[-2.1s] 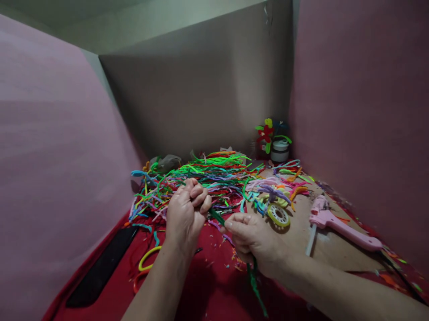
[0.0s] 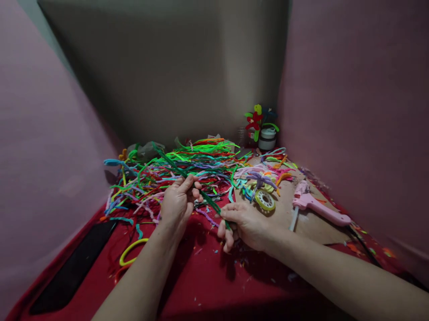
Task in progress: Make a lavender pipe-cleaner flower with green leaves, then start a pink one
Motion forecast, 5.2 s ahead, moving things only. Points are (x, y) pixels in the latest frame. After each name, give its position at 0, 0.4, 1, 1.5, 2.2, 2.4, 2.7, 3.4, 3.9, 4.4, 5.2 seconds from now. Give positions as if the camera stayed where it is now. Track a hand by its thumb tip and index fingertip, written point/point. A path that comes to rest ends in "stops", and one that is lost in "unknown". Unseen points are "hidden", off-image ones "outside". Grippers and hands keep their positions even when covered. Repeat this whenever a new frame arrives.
dark green pipe-cleaner bunch: (204, 196) (205, 196) (201, 195) (200, 194) (202, 195) (203, 196) (218, 200) (223, 203) (223, 199) (227, 193) (227, 197)
left hand: (197, 174)/(197, 179) (199, 177)/(201, 180) (199, 178)/(201, 181) (198, 177)/(199, 181) (205, 180)/(204, 186) (205, 182)/(202, 189) (220, 188)/(222, 193) (222, 191)/(218, 191) (216, 189)/(208, 194) (221, 197)/(226, 192) (217, 199)/(228, 193)
right hand: (219, 214)/(222, 218) (222, 218)/(223, 213) (221, 221)/(226, 224) (218, 220)/(222, 221) (214, 223)/(218, 228) (214, 223)/(218, 232) (217, 201)/(215, 207) (221, 203)/(218, 206) (222, 196)/(223, 202) (227, 194)/(233, 199) (228, 199)/(231, 202)

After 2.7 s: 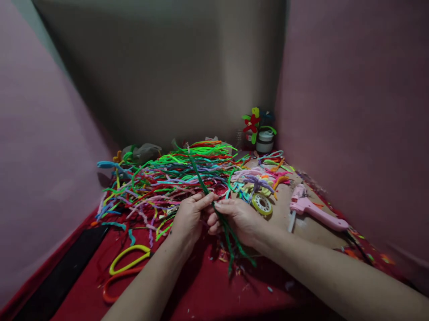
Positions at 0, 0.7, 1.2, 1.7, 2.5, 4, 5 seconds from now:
dark green pipe-cleaner bunch: (214, 205) (219, 208) (219, 203) (223, 198) (223, 202) (218, 222) (210, 208)
left hand: (216, 193)/(218, 198) (218, 196)/(214, 196) (212, 194)/(204, 199) (217, 202)/(222, 197) (212, 204)/(224, 198) (220, 223)/(218, 229) (210, 204)/(207, 212)
right hand: (213, 206)/(211, 212) (217, 209)/(214, 211) (218, 201)/(219, 207) (223, 199)/(229, 204) (224, 204)/(227, 207) (227, 227)/(227, 241) (218, 220)/(212, 229)

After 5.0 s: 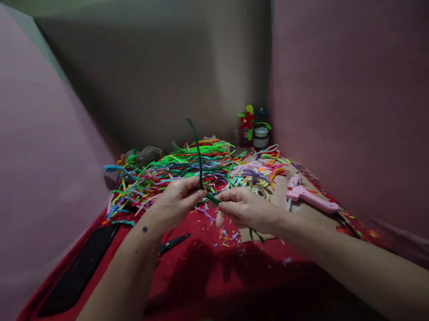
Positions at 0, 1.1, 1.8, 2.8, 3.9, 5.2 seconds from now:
dark green pipe-cleaner bunch: (211, 197) (209, 211) (213, 213) (212, 210) (219, 210) (226, 222)
left hand: (211, 193)/(208, 200) (204, 204)/(198, 207) (205, 203)/(195, 207) (210, 206)/(201, 211) (213, 206)/(209, 210) (210, 204)/(211, 207)
right hand: (218, 208)/(214, 215) (217, 226)/(220, 222) (228, 235)/(232, 227) (211, 216)/(214, 227) (216, 210)/(219, 218) (213, 209)/(217, 219)

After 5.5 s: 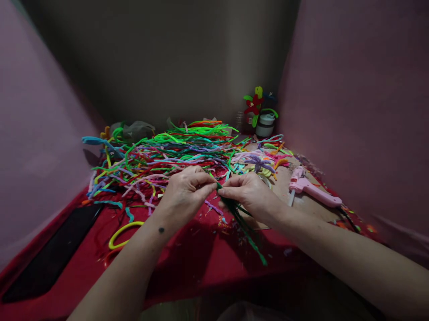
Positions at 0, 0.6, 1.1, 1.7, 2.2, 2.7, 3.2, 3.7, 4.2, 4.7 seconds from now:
dark green pipe-cleaner bunch: (232, 208) (227, 206) (224, 199) (220, 184) (221, 184) (219, 183) (219, 188) (215, 183) (219, 184) (227, 195)
left hand: (215, 184)/(219, 188) (215, 178)/(217, 177) (214, 171)/(210, 179) (220, 173)/(213, 184) (225, 179)/(219, 187) (223, 176)/(212, 187) (212, 171)/(199, 183) (222, 179)/(212, 188) (207, 166)/(198, 160) (226, 195)/(230, 196)
right hand: (220, 193)/(220, 200) (214, 192)/(215, 198) (214, 196)/(216, 200) (216, 190)/(219, 195) (220, 195)/(221, 200) (221, 194)/(221, 199) (222, 198)/(222, 202) (221, 195)/(222, 202) (224, 196)/(224, 200) (227, 199)/(231, 205)

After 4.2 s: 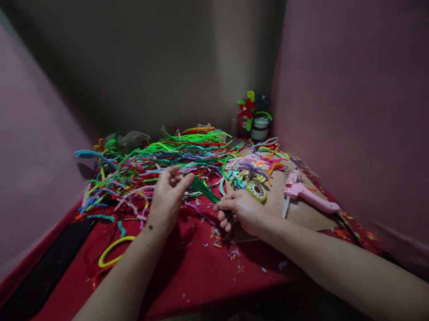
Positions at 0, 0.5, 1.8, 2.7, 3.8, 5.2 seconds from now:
dark green pipe-cleaner bunch: (210, 195) (219, 207) (217, 189) (218, 188) (204, 180) (205, 197)
left hand: (196, 178)/(187, 171) (217, 207)/(223, 207) (209, 195)/(213, 198) (208, 198)/(214, 198) (202, 190)/(200, 186) (200, 182)/(194, 186)
right hand: (216, 207)/(216, 212) (220, 210)/(222, 218) (217, 196)/(221, 200) (216, 199)/(217, 201) (221, 192)/(221, 202) (216, 209)/(220, 220)

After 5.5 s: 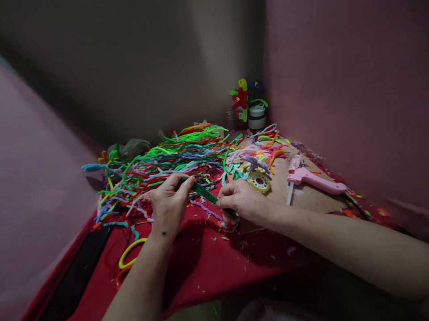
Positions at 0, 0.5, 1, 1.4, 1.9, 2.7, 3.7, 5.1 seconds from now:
dark green pipe-cleaner bunch: (206, 194) (209, 193) (211, 192) (210, 196) (221, 209) (210, 200) (199, 172) (232, 163)
left hand: (194, 178)/(194, 180) (189, 174)/(190, 182) (201, 178)/(201, 173) (193, 177)/(193, 181) (205, 182)/(204, 187) (202, 180)/(195, 191) (214, 176)/(212, 182) (180, 142)/(183, 143)
right hand: (218, 205)/(224, 215) (219, 204)/(224, 211) (219, 204)/(224, 210) (220, 209)/(224, 214) (209, 200)/(211, 208) (212, 209)/(212, 215) (209, 213)/(213, 224) unknown

